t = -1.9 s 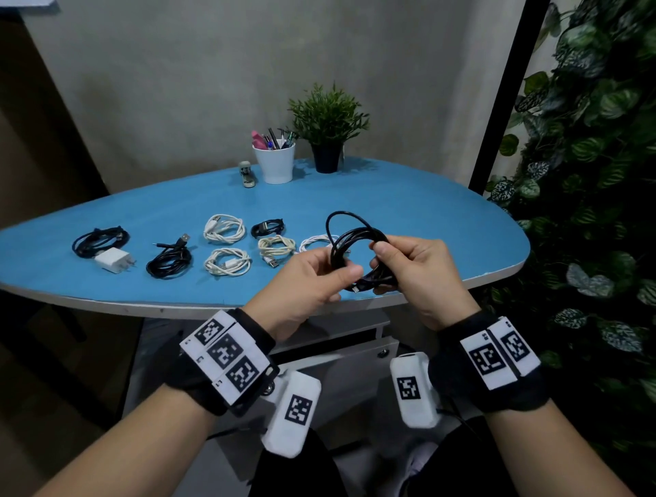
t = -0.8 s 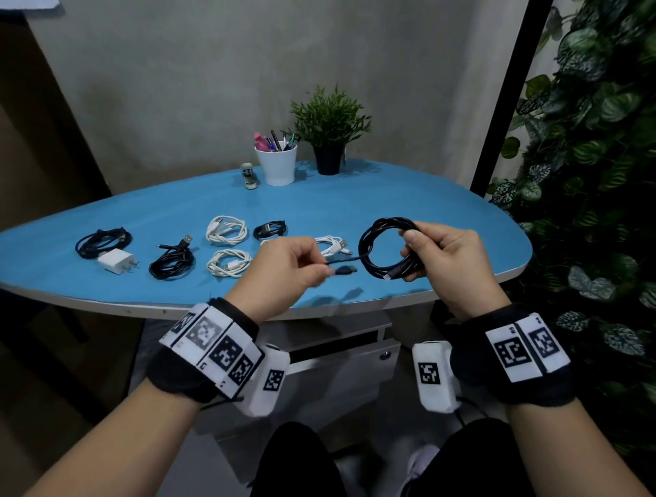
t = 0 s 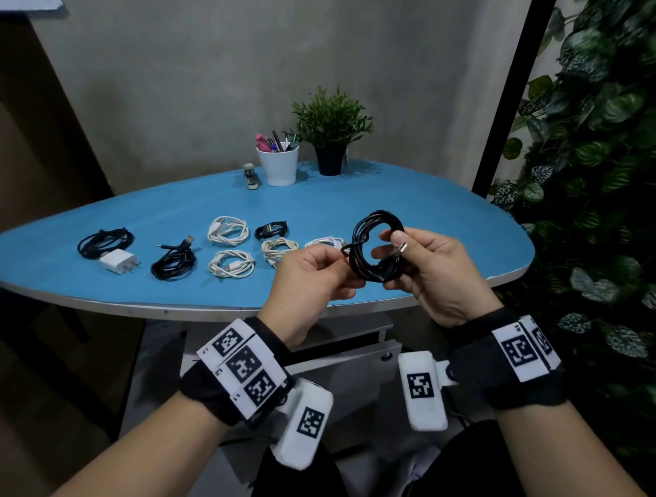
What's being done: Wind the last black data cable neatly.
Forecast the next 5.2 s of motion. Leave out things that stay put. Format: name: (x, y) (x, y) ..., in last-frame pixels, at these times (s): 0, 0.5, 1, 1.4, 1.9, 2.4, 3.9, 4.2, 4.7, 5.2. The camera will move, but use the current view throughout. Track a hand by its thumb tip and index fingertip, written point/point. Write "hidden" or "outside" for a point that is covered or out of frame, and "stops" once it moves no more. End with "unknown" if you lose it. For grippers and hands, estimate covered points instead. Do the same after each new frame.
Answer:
black data cable: (376, 246) (369, 242) (349, 269) (363, 252) (367, 244) (360, 236) (340, 236) (345, 234) (348, 237) (343, 247)
left hand: (354, 257)/(357, 267) (363, 257)/(374, 255) (340, 257)/(341, 266) (344, 261)/(327, 277) (328, 231)/(329, 254) (337, 257)/(337, 260) (332, 252)/(335, 239) (338, 252)/(335, 234) (339, 254)/(338, 243) (332, 260)/(341, 248)
right hand: (392, 234)/(380, 236) (388, 231)/(380, 223) (365, 260)/(361, 267) (385, 239)/(379, 249) (387, 240)/(385, 248) (379, 236)/(375, 245) (357, 247)/(362, 245) (350, 255)/(355, 248) (346, 259)/(350, 256) (345, 263)/(350, 265)

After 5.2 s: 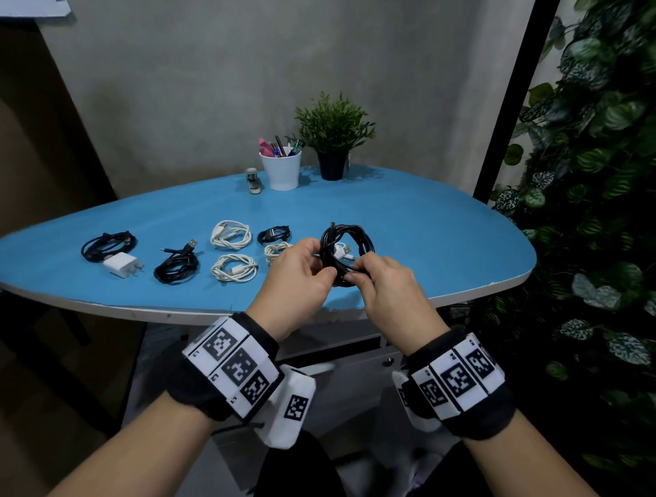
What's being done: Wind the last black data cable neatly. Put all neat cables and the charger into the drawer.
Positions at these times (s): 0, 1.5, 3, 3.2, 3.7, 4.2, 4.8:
black data cable: (346, 252) (346, 247) (357, 252) (352, 252) (352, 249) (341, 255) (301, 278)
left hand: (335, 265)/(344, 254) (341, 255)/(341, 254) (348, 257)/(359, 252) (350, 255)/(355, 246) (348, 257)/(344, 255) (341, 260)/(328, 261) (261, 281)/(277, 290)
right hand: (348, 269)/(353, 270) (366, 259)/(351, 257) (360, 275)/(392, 256) (359, 273)/(388, 251) (362, 264)/(373, 254) (354, 255)/(368, 251) (307, 277)/(307, 276)

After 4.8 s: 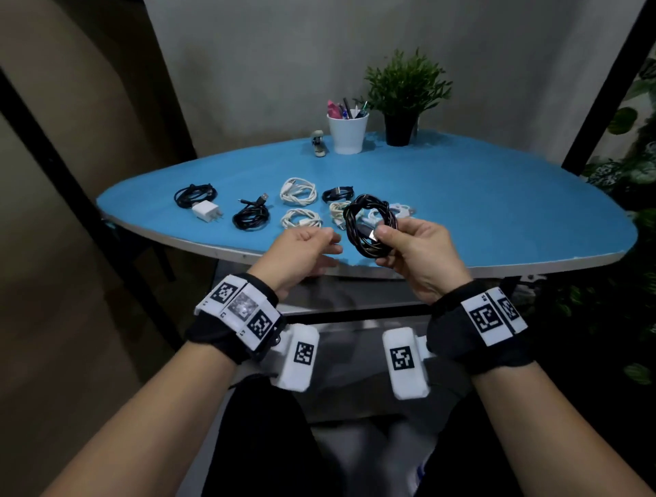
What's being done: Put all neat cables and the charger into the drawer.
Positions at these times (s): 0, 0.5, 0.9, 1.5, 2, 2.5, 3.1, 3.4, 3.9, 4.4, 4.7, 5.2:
black data cable: (370, 225) (292, 294) (296, 311) (301, 372) (303, 389) (298, 367) stops
grey drawer: (354, 336) (331, 341) (328, 359) (350, 388) (351, 403) (359, 376) stops
coiled off-white cable: (301, 218) (301, 218) (301, 218) (301, 218) (301, 218) (301, 218) (311, 224) (312, 232) (330, 350) (348, 366) (348, 380) (341, 367)
coiled cream cable: (339, 212) (339, 212) (339, 212) (339, 212) (339, 212) (339, 212) (344, 219) (342, 227) (367, 346) (365, 355) (367, 364) (367, 355)
left hand: (329, 229)/(343, 239) (267, 325)/(258, 326) (264, 357)/(257, 355) (259, 399)/(249, 391) (257, 420)/(251, 411) (277, 247)/(271, 252) (306, 231)/(294, 235) (314, 235)/(301, 237) (327, 352)/(312, 353) (339, 379)/(327, 366) (339, 381)/(333, 373) (320, 272)/(318, 275)
right hand: (374, 228)/(374, 226) (299, 296)/(299, 294) (299, 309)/(300, 308) (302, 359)/(300, 357) (308, 370)/(303, 369) (294, 277)/(296, 281) (350, 231)/(358, 222) (347, 241)/(349, 240) (378, 352)/(381, 348) (386, 363)/(385, 352) (374, 363)/(379, 357) (362, 269)/(370, 274)

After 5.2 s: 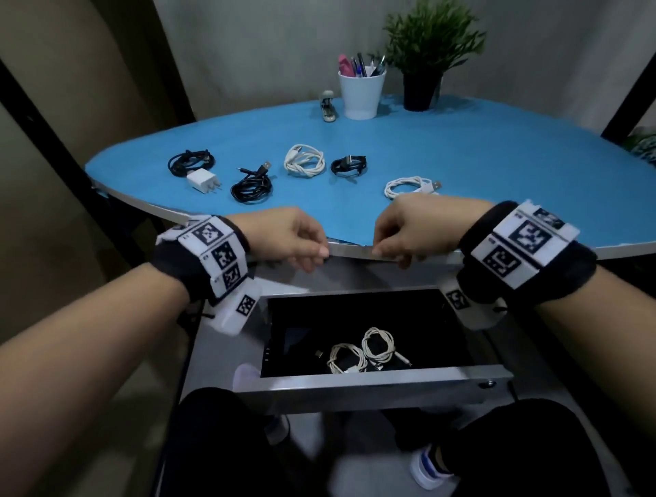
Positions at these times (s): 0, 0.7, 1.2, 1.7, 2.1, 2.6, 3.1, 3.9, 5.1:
coiled black USB cable: (252, 187) (271, 188) (295, 317) hidden hidden hidden (298, 337) stops
coiled white USB cable: (410, 187) (390, 201) (368, 323) (360, 318) (346, 318) (331, 321) stops
small coiled black cable: (348, 165) (348, 165) (348, 165) (348, 165) (348, 165) (348, 165) (348, 165) (349, 183) (386, 312)
white charger with black cable: (197, 171) (197, 171) (197, 171) (197, 171) (197, 171) (197, 171) (197, 171) (214, 180) (235, 203)
left hand: (326, 253)/(325, 256) (277, 204)/(267, 196) (298, 338)/(294, 328) (321, 324)/(319, 312) (320, 336)/(318, 315) (291, 299)/(292, 297) (191, 161)/(201, 156) (199, 188)/(193, 179) (215, 204)/(220, 183)
right hand: (375, 252)/(383, 257) (399, 211)/(401, 208) (379, 341)/(380, 334) (370, 327)/(370, 326) (363, 326)/(362, 323) (326, 292)/(331, 299) (354, 148)/(343, 144) (348, 193)/(356, 185) (382, 325)/(382, 315)

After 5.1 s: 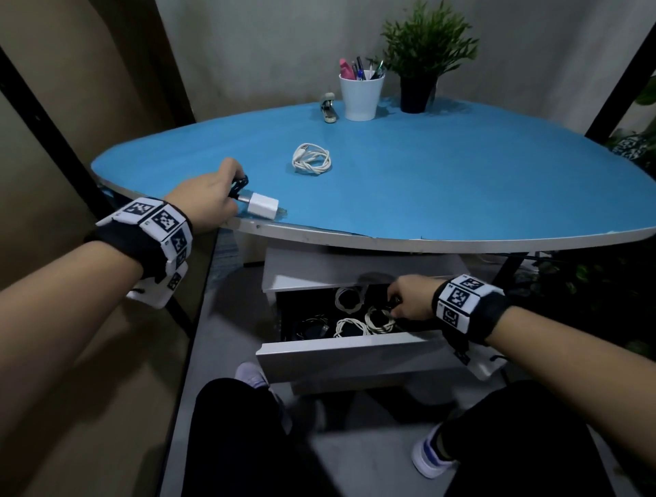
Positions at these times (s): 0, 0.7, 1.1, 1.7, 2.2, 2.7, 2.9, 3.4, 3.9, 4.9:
grey drawer: (374, 343) (374, 343) (374, 343) (374, 343) (374, 343) (374, 343) (387, 375) (389, 376) (392, 383) (383, 388)
white charger with black cable: (251, 198) (348, 271) (389, 340) (411, 330) (404, 336) (404, 336) (404, 336) (404, 336) (404, 336) hidden
coiled white cable: (312, 159) (312, 159) (312, 159) (312, 159) (312, 159) (312, 159) (312, 159) (309, 168) (344, 288) (301, 313)
left hand: (230, 199)/(235, 179) (335, 263)/(345, 268) (372, 327)/(374, 329) (383, 330)/(391, 314) (363, 348)/(366, 336) (283, 393)/(292, 381) (276, 400)/(288, 382) (279, 403)/(276, 393) (294, 413)/(270, 396) (295, 423)/(273, 399)
right hand: (391, 314)/(389, 305) (408, 318)/(418, 322) (413, 317)/(421, 321) (423, 318)/(421, 313) (406, 300)/(410, 307) (341, 191)/(343, 202) (332, 163)/(331, 164) (322, 189)/(327, 175) (359, 303)/(372, 294) (322, 319)/(325, 320)

